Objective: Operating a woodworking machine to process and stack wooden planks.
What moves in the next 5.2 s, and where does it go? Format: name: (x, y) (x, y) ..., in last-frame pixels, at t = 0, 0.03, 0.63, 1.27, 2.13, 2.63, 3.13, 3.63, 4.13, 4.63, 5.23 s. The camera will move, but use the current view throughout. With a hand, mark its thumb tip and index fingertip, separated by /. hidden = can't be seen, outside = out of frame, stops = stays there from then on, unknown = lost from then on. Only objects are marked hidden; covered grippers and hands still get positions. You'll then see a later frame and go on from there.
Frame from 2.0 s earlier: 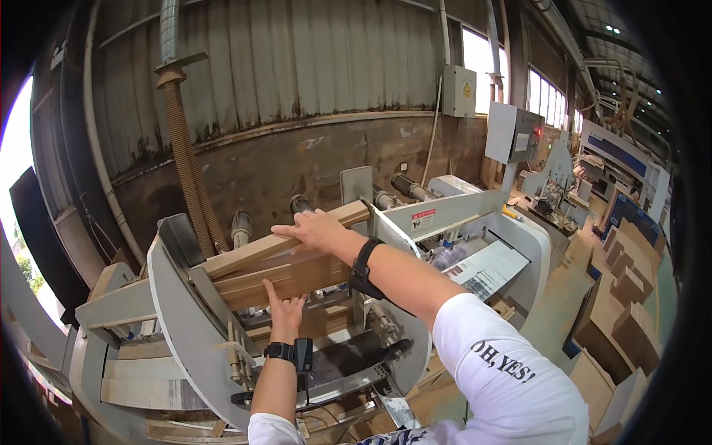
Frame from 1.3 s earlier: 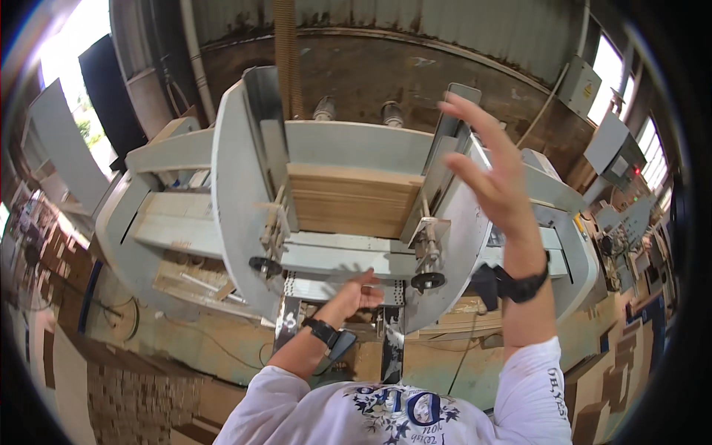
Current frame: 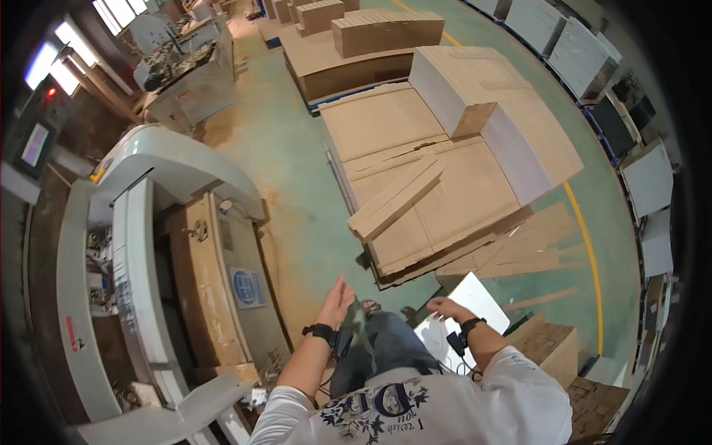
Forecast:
bundle of long wooden planks: (403, 202) (403, 202) (410, 211) (359, 261) outside hidden hidden outside outside stops
bundle of long white-edged planks: hidden hidden hidden hidden hidden hidden hidden hidden (248, 444) (255, 427) (252, 429)
left hand: (345, 281)/(349, 288) (348, 272)/(351, 279) (370, 248)/(357, 248) (294, 329)/(285, 317) unknown
right hand: (432, 307)/(433, 307) (431, 309)/(431, 308) (409, 250)/(400, 254) (380, 244)/(364, 252) outside unknown

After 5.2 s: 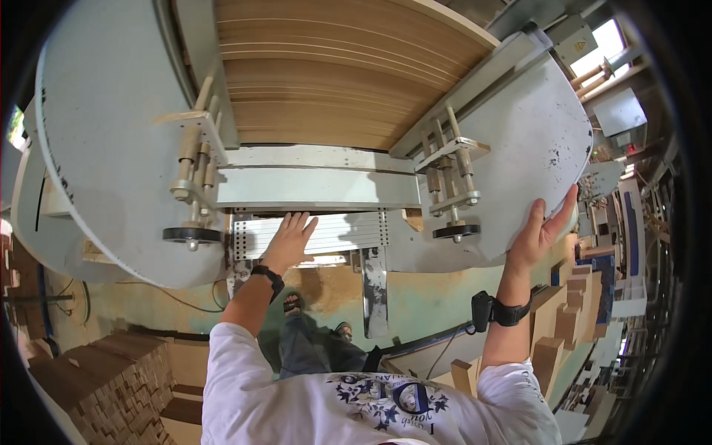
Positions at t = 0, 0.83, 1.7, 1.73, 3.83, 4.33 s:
bundle of long white-edged planks: (317, 234) (361, 367) (366, 296) (368, 293) (202, 391) hidden
left hand: (312, 258)/(314, 220) (369, 379)/(390, 373) outside outside (275, 393)/(274, 385) (241, 394)/(245, 401)
right hand: (543, 202)/(573, 186) (374, 353)/(367, 352) (377, 313)/(372, 287) (381, 312)/(376, 286) (227, 397)/(235, 393) (369, 355)/(371, 347)

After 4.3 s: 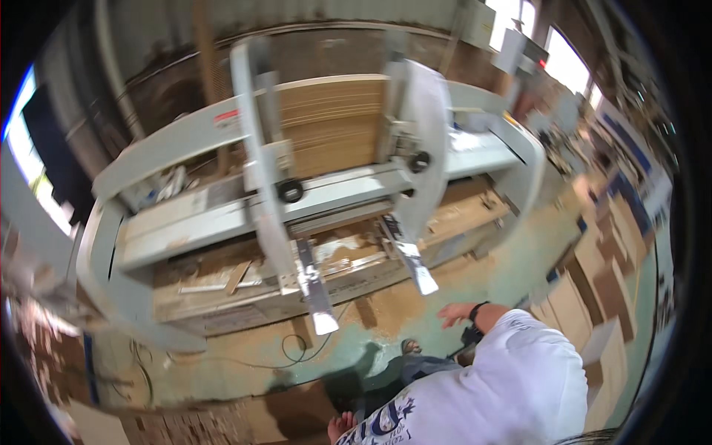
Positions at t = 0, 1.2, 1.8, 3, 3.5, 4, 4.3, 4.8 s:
left hand: (331, 418)/(336, 423) (572, 130)/(574, 132) (596, 111)/(595, 112) (544, 194)/(543, 195) (570, 191)/(569, 192) (587, 175)/(586, 175) (588, 172)/(590, 171) (589, 172)/(591, 171)
right hand: (438, 322)/(439, 320) (558, 352)/(551, 355) (547, 357)/(539, 359) (589, 275)/(586, 277) (607, 255)/(604, 259) (601, 197)/(600, 198) (596, 179)/(596, 173) (596, 181)/(594, 176)

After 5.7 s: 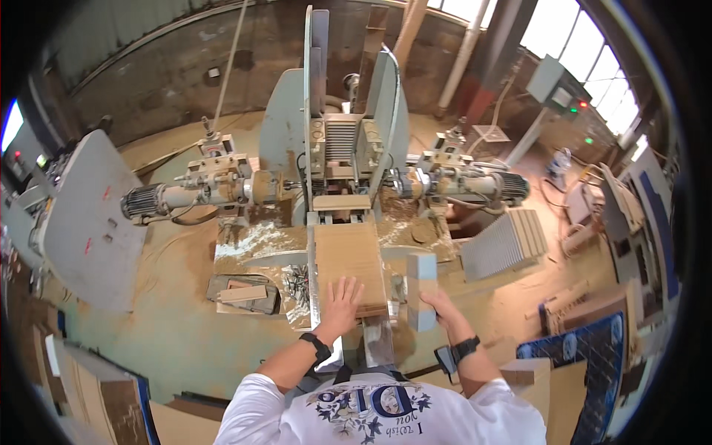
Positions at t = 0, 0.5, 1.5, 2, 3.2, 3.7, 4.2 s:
small bundle of short white-edged planks: (422, 291) (329, 222) (334, 228) (340, 232) stops
stack of short brown planks: (349, 269) (346, 278) (348, 308) (348, 313) (348, 300) stops
left hand: (352, 313)/(362, 285) (351, 316)/(360, 285) (355, 359)/(365, 331) (356, 363)/(365, 331) (369, 347)/(361, 310) (360, 350)/(349, 349) (355, 335)/(356, 338)
right hand: (421, 294)/(415, 286) (334, 237)/(332, 215) (341, 236)/(339, 220) (335, 285)/(336, 260) (336, 280)/(335, 252) stops

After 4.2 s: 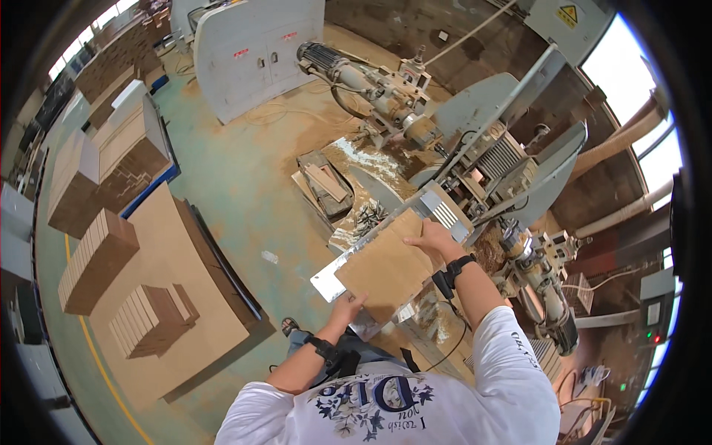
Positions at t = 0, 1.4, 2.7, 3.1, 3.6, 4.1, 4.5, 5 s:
stack of short brown planks: (389, 267) (395, 260) (355, 259) (241, 276) (186, 291) (177, 278) (184, 290) (172, 299)
left hand: (367, 294)/(362, 299) (377, 289)/(367, 276) (314, 267)/(323, 264) (199, 285)/(209, 274) (163, 297)/(162, 292) (162, 286)/(160, 287) (173, 297)/(164, 294) (164, 306)/(156, 303)
right hand: (404, 243)/(424, 230) (428, 239)/(441, 201) (392, 242)/(401, 216) (271, 244)/(274, 241) (208, 270)/(208, 275) (192, 271)/(191, 282) (194, 290)/(194, 300) (177, 296)/(177, 305)

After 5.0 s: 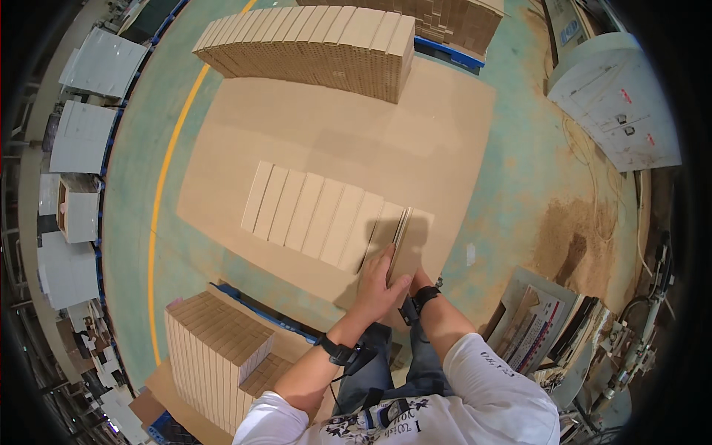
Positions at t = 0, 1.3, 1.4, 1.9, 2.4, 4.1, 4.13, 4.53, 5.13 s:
stack of short brown planks: (406, 254) (428, 266) (418, 258) (400, 246) (399, 250) hidden hidden hidden hidden
left hand: (406, 279)/(390, 247) (403, 319)/(396, 305) (381, 325)/(377, 319) (380, 325)/(380, 325) (392, 275)/(392, 275) (453, 326)/(445, 332) (464, 337)/(455, 344) outside outside
right hand: (406, 243)/(389, 242) (430, 260)/(431, 250) (419, 253)/(421, 244) (400, 240)/(407, 240) (416, 213)/(410, 220) (480, 432)/(491, 436) (482, 433)/(490, 437) outside outside

